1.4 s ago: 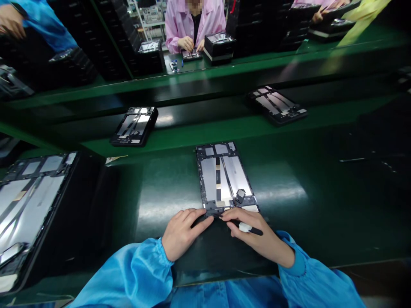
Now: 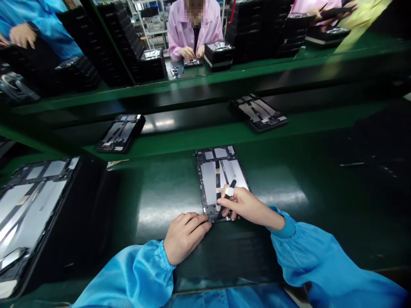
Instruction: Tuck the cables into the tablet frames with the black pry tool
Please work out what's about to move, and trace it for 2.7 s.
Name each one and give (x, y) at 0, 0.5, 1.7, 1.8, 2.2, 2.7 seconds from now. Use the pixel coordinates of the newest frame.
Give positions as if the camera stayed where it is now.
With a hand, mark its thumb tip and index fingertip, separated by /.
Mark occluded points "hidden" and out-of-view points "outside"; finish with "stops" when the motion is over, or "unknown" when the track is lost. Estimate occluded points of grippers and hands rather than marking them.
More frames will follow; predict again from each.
black pry tool with white band: (229, 192) (227, 192) (247, 200) (247, 200) (246, 200) (240, 186)
open tablet frame with silver battery: (222, 181) (222, 181) (222, 181) (222, 181) (222, 181) (200, 181)
left hand: (207, 228)/(212, 224) (206, 229)/(211, 223) (205, 227)/(216, 220) (204, 227)/(217, 219) (208, 225)/(221, 217) (209, 218)/(213, 206)
right hand: (215, 200)/(220, 203) (213, 202)/(218, 204) (231, 203)/(236, 210) (231, 203)/(236, 210) (231, 203)/(236, 212) (230, 179)/(222, 182)

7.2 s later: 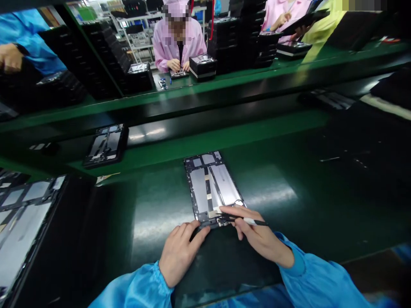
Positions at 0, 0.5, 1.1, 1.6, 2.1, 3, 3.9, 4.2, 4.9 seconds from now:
black pry tool with white band: (249, 222) (246, 227) (239, 225) (239, 216) (247, 226) (233, 203) (213, 199) (213, 200) (230, 204)
right hand: (230, 219)/(217, 212) (230, 224)/(226, 226) (224, 223)/(218, 222) (224, 228)/(219, 213) (228, 234)/(231, 235) (216, 214)/(223, 217) (201, 213)/(207, 211) (201, 213)/(207, 212) (217, 209)/(221, 215)

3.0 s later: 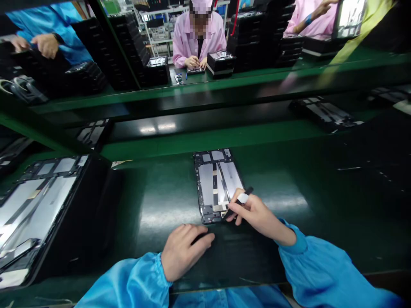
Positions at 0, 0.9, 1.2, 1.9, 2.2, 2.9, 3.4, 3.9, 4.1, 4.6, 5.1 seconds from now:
black pry tool with white band: (242, 198) (222, 193) (222, 193) (239, 199) (241, 198) (240, 198) (245, 195) (298, 157) (309, 145) (293, 131) (269, 201)
open tablet frame with silver battery: (219, 183) (219, 183) (219, 183) (219, 183) (219, 183) (219, 183) (219, 183) (195, 137) (176, 124) (167, 128) (167, 128)
open tablet frame with silver battery: (325, 113) (325, 113) (325, 113) (325, 113) (325, 113) (325, 113) (325, 113) (325, 113) (325, 113) (267, 115) (231, 175)
left hand: (208, 243)/(214, 237) (202, 230)/(208, 224) (202, 230)/(208, 223) (199, 229)/(210, 221) (199, 228)/(212, 221) (202, 226)/(213, 219) (204, 224)/(212, 220) (199, 159)/(201, 152) (185, 142)/(191, 134) (251, 140)/(254, 126) (211, 206)/(209, 187)
right hand: (224, 206)/(230, 210) (210, 204)/(215, 203) (210, 204)/(215, 204) (225, 202)/(228, 209) (227, 202)/(230, 207) (226, 201)/(229, 208) (231, 197)/(237, 205) (294, 149)/(286, 146) (306, 136)/(307, 134) (289, 125)/(294, 123) (255, 206)/(254, 187)

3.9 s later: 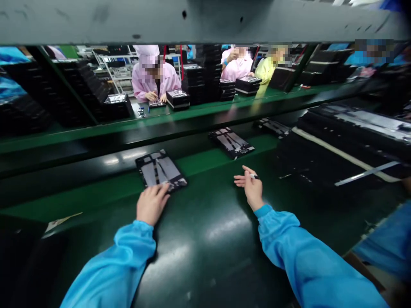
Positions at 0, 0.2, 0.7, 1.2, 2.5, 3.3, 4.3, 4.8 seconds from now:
black pry tool with white band: (252, 176) (257, 163) (244, 153) (238, 227) (199, 276) (197, 278) (227, 267) (218, 289)
open tablet frame with silver battery: (160, 172) (143, 157) (56, 210) stops
open tablet frame with silver battery: (231, 142) (231, 142) (221, 142) (198, 209) (187, 225) stops
left hand: (167, 196)/(168, 187) (150, 179)/(156, 169) (213, 166)/(213, 152) (184, 252)/(180, 227) (184, 287)/(185, 285) (171, 302)/(186, 282) (175, 296)/(187, 279) (173, 299)/(184, 284)
right hand: (246, 170)/(242, 167) (253, 157)/(254, 154) (239, 149)/(243, 146) (228, 236)/(223, 214) (191, 277)/(179, 276) (197, 272)/(177, 266) (213, 266)/(209, 272) (205, 292)/(195, 292)

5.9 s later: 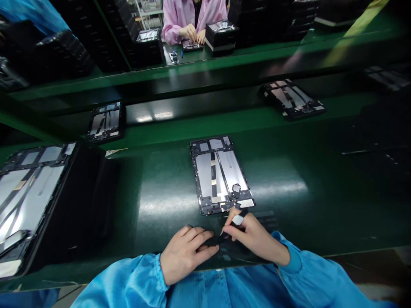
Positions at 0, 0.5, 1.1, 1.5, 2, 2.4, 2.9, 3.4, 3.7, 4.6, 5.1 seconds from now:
black pry tool with white band: (237, 220) (225, 184) (225, 186) (235, 183) (239, 190) (239, 190) (256, 183) (285, 144) (279, 126) (266, 195) (241, 202)
open tablet frame with silver battery: (220, 174) (220, 174) (220, 174) (220, 174) (220, 174) (220, 174) (220, 174) (198, 128) (177, 105) (139, 110) (139, 110)
open tablet frame with silver battery: (291, 98) (291, 98) (291, 98) (291, 98) (291, 98) (291, 98) (291, 98) (291, 98) (291, 98) (224, 170) (222, 168)
left hand: (208, 247)/(219, 244) (202, 220)/(206, 216) (201, 220)/(207, 215) (199, 221)/(210, 213) (198, 219)/(210, 212) (198, 218)/(211, 210) (199, 217)/(211, 210) (202, 156)/(203, 148) (196, 132)/(202, 121) (204, 206)/(203, 186) (214, 197)/(215, 199)
right hand: (223, 222)/(226, 229) (210, 192)/(216, 195) (211, 194)/(217, 196) (219, 190)/(224, 195) (224, 193)/(227, 199) (225, 193)/(228, 200) (240, 180)/(242, 188) (278, 138)/(272, 133) (274, 125)/(279, 114) (251, 198)/(252, 180) (230, 198)/(222, 191)

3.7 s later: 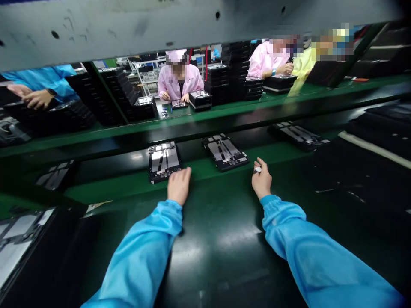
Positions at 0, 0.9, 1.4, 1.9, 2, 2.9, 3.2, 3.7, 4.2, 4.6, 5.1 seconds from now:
black pry tool with white band: (258, 169) (259, 251) (231, 267) (220, 261) (219, 262) (217, 269) (242, 267) (240, 276) (242, 280) (236, 285) (234, 294)
open tablet frame with silver battery: (164, 160) (122, 189) stops
open tablet frame with silver battery: (225, 151) (210, 223) (210, 220) stops
left hand: (185, 179)/(190, 168) (194, 273)/(192, 244) (204, 260)/(206, 262) (202, 272)/(202, 267) (201, 272)/(202, 274) (192, 288)/(203, 274) (192, 286)/(204, 270) (191, 288)/(204, 271) (189, 290)/(202, 275) (189, 294)/(201, 278) outside
right hand: (253, 168)/(255, 159) (245, 256)/(243, 231) (220, 262)/(210, 253) (209, 264)/(203, 256) (210, 266)/(203, 257) (213, 266)/(199, 258) (223, 263)/(211, 254) (225, 272)/(219, 272) (225, 278)/(217, 274) (220, 283)/(214, 281) (217, 307)/outside

